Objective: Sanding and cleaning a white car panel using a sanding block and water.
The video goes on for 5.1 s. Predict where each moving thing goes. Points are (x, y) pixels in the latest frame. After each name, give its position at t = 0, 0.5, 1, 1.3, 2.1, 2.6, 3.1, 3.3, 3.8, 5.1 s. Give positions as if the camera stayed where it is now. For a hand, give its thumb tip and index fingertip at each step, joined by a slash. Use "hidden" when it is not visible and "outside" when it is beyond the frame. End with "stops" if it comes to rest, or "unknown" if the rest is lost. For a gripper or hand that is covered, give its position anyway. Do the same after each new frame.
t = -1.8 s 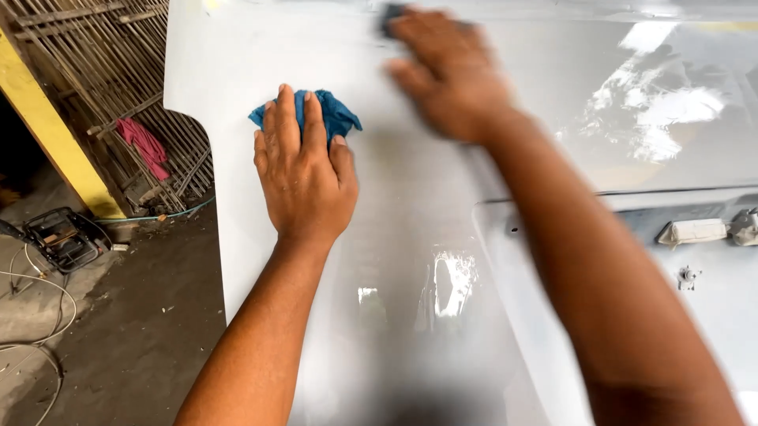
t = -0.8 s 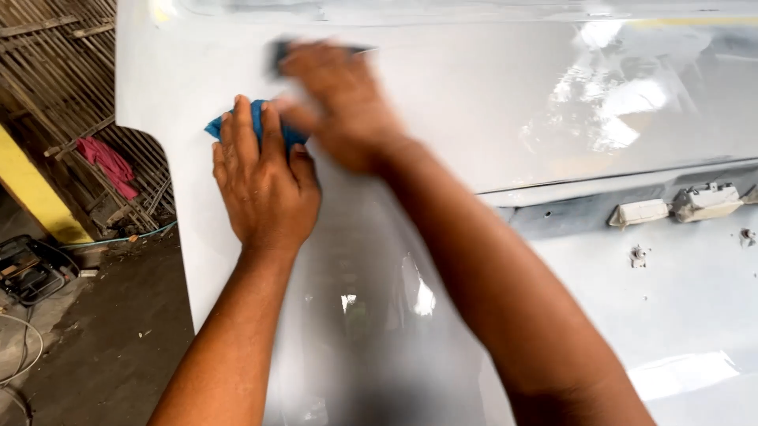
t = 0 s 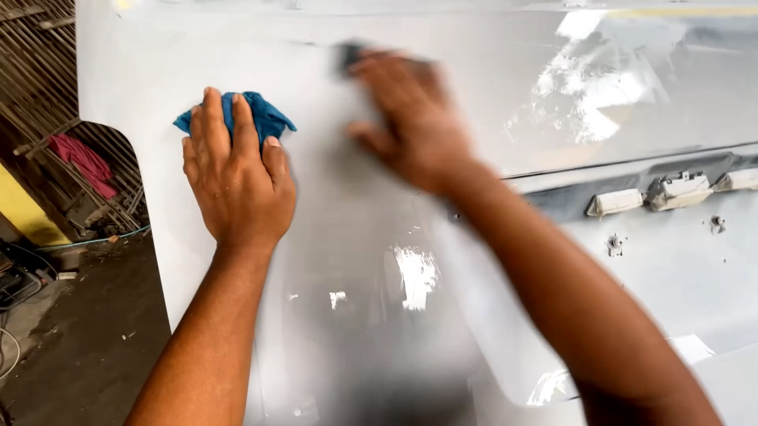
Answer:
blue cloth: (235, 116) (241, 115) (242, 115) (258, 123) (249, 129) (273, 130) (273, 130) (266, 133) (267, 136) (361, 111)
dark gray sanding block: (381, 64) (338, 98) (553, 45) (414, 121) (669, 91) (465, 120) (372, 182) (581, 107) (427, 139) (570, 13)
left hand: (270, 139)/(236, 97) (275, 140)/(243, 99) (287, 137)/(241, 99) (299, 145)/(265, 105) (286, 147)/(247, 115) (311, 151)/(272, 115) (307, 152)/(274, 117) (304, 153)/(268, 118) (304, 157)/(265, 119) (409, 127)/(362, 89)
right hand: (355, 129)/(365, 64) (321, 165)/(329, 95) (505, 88)/(550, 35) (392, 193)/(407, 115) (629, 101)/(682, 59) (454, 163)/(459, 118) (361, 247)/(355, 188) (539, 148)/(582, 97) (413, 206)/(414, 149) (528, 68)/(553, 4)

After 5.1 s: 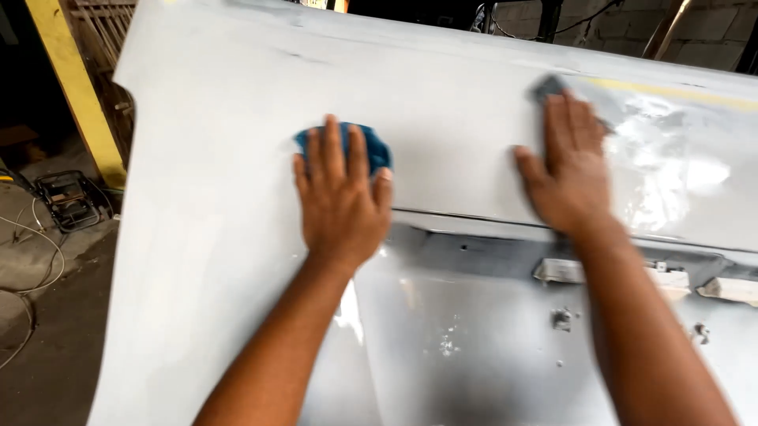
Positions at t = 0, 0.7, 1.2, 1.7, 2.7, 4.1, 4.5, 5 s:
blue cloth: (345, 147) (686, 171) (409, 108) (467, 118) (738, 234) (125, 33) (215, 213) (149, 174)
dark gray sanding block: (568, 104) (749, 141) outside outside outside (408, 109) (305, 118) (282, 58)
left hand: (384, 171)/(352, 128) (699, 217)/(708, 161) (438, 134)/(408, 95) (506, 142)/(470, 104) (736, 273)/outside (165, 43)/(153, 10) (231, 238)/(224, 188) (169, 206)/(148, 161)
right hand: (518, 146)/(556, 92) (738, 163)/(756, 150) outside (722, 147)/outside outside (375, 147)/(400, 90) (296, 174)/(290, 112) (265, 121)/(271, 45)

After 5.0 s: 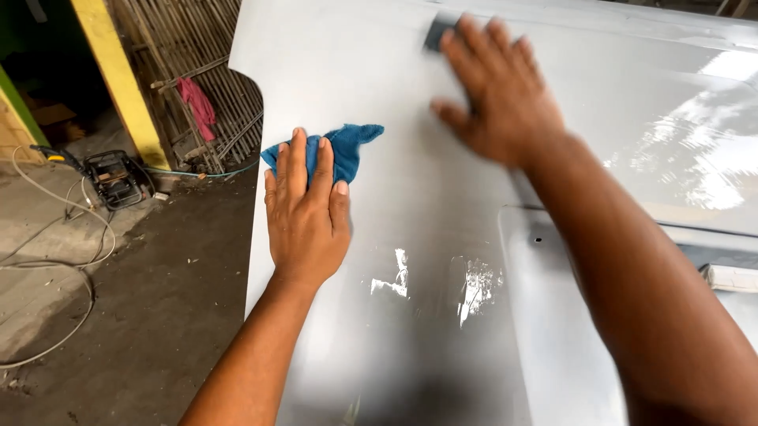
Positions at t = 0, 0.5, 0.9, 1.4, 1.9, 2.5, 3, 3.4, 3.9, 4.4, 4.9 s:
blue cloth: (326, 153) (304, 188) (260, 164) (253, 189) (261, 179) (262, 177) (260, 168) (267, 170) (266, 168) (268, 164) (262, 74)
dark gray sanding block: (464, 45) (427, 74) (321, 90) (239, 101) (231, 68) (231, 64) (239, 52) (257, 28) outside outside (399, 28)
left hand: (340, 184)/(325, 141) (326, 206)/(311, 166) (282, 188)/(272, 141) (262, 217)/(263, 171) (266, 215)/(272, 174) (268, 213)/(272, 169) (267, 206)/(272, 165) (273, 206)/(281, 165) (273, 204)/(280, 164) (275, 198)/(283, 160) (287, 102)/(280, 56)
right hand: (435, 106)/(452, 31) (411, 140)/(409, 68) (308, 155)/(306, 89) (224, 149)/(231, 85) (213, 114)/(227, 58) (210, 116)/(222, 54) (222, 111)/(236, 40) (238, 90)/(262, 20) outside outside (404, 39)/(394, 16)

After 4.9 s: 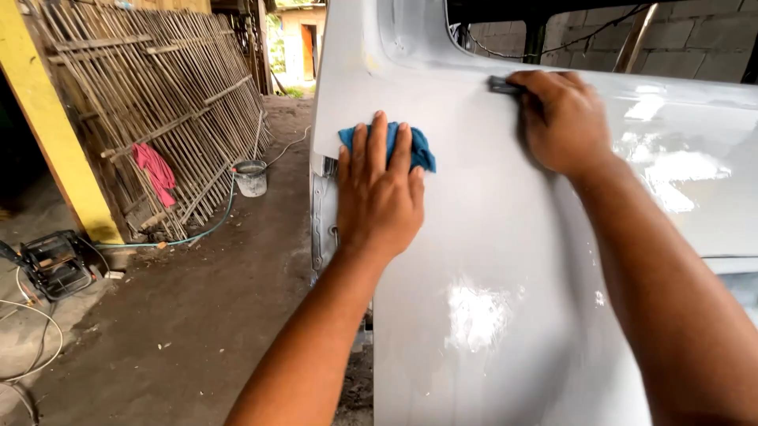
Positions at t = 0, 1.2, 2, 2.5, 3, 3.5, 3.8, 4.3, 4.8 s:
blue cloth: (387, 146) (390, 128) (404, 146) (407, 138) (409, 137) (422, 115) (473, 45) (583, 68) (643, 155)
dark gray sanding block: (521, 88) (537, 87) (435, 69) (575, 91) (539, 73) (513, 97) (719, 159) outside outside
left hand: (420, 170)/(406, 125) (421, 147)/(404, 107) (435, 169)/(415, 131) (434, 161)/(413, 125) (441, 165)/(421, 128) (457, 139)/(442, 94) (525, 57)/(492, 25) (603, 94)/(617, 57) (699, 202)/(693, 150)
right hand: (528, 97)/(514, 78) (535, 91)/(528, 76) (410, 104)/(417, 60) (559, 111)/(572, 79) (518, 102)/(525, 67) (493, 129)/(490, 93) (720, 171)/(721, 149) outside outside

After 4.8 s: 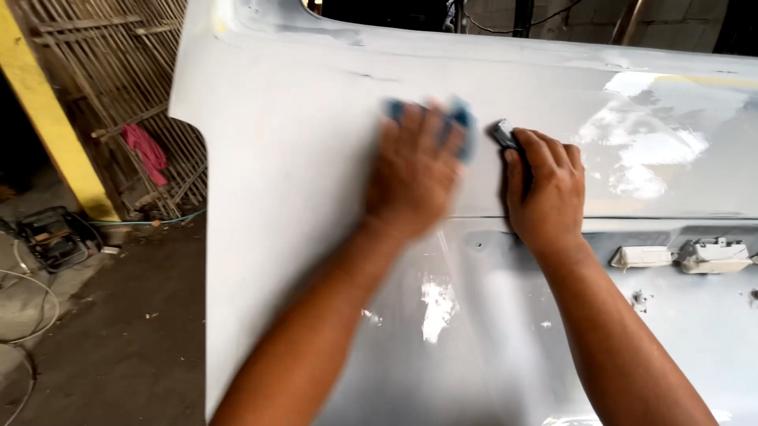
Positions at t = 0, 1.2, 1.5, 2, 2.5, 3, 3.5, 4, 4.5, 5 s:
blue cloth: (431, 125) (498, 423) outside outside outside outside outside outside outside outside
dark gray sanding block: (513, 149) outside outside outside hidden outside outside outside outside outside
left hand: (457, 168)/(455, 123) outside/(504, 417) outside outside outside outside outside outside outside outside
right hand: (512, 151)/(516, 130) outside/(515, 411) outside outside unknown

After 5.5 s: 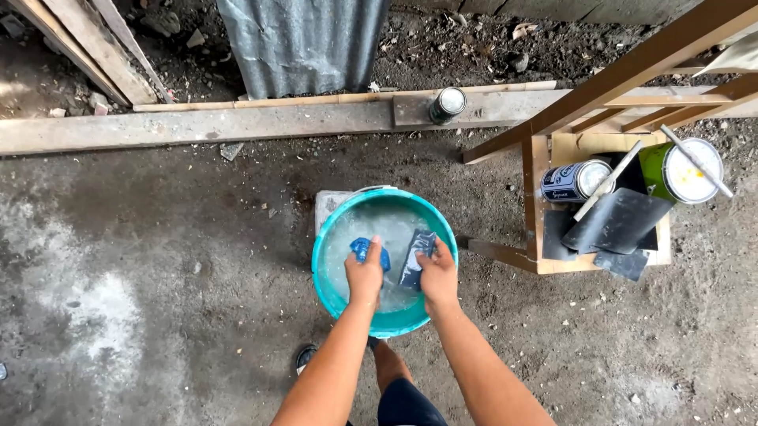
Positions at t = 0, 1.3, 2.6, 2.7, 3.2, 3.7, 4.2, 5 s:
blue cloth: (368, 252) (383, 244) (371, 245) (377, 240) (365, 266) (383, 256) (382, 256) (240, 394)
dark gray sanding block: (417, 260) (433, 248) (430, 255) (429, 245) (389, 275) (418, 248) (410, 260) (260, 346)
left hand: (377, 242)/(380, 250) (357, 247)/(344, 255) (347, 235)/(337, 223) (361, 239)/(336, 221) (358, 239)/(375, 243) (388, 232)/(388, 232) (392, 237)/(390, 248) (219, 396)/(210, 387)
right hand: (416, 254)/(422, 234) (421, 256)/(433, 243) (408, 260)/(419, 234) (409, 251)/(427, 225) (373, 287)/(382, 254) (399, 250)/(407, 233) (407, 251)/(404, 240) (246, 349)/(236, 328)

